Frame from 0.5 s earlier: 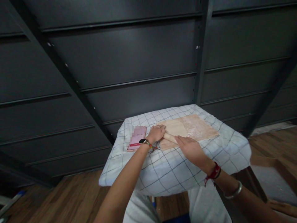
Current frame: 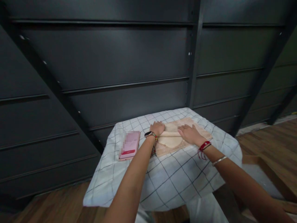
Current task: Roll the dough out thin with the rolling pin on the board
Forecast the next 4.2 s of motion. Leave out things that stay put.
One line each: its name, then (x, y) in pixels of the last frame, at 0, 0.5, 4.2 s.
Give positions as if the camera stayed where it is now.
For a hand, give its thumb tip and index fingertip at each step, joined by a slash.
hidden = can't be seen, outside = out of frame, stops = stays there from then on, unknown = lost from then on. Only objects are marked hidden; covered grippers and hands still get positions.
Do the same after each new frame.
left hand: (165, 127)/(164, 124) (161, 120)/(160, 121) (165, 130)/(165, 132)
right hand: (179, 131)/(179, 130) (176, 123)/(176, 125) (170, 127)/(166, 123)

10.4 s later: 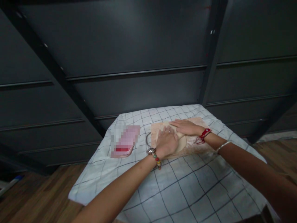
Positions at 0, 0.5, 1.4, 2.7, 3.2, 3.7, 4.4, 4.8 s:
left hand: (174, 131)/(173, 130) (176, 133)/(173, 130) (172, 131)/(168, 130) (181, 138)/(177, 135) (181, 139)/(177, 136) (179, 137)/(176, 137) (180, 137)/(176, 136) (182, 138)/(179, 136)
right hand: (174, 128)/(167, 122) (174, 129)/(168, 122) (174, 128)/(167, 122) (178, 130)/(172, 125) (179, 130)/(173, 127) (177, 129)/(172, 128) (178, 128)/(173, 127) (178, 129)/(176, 129)

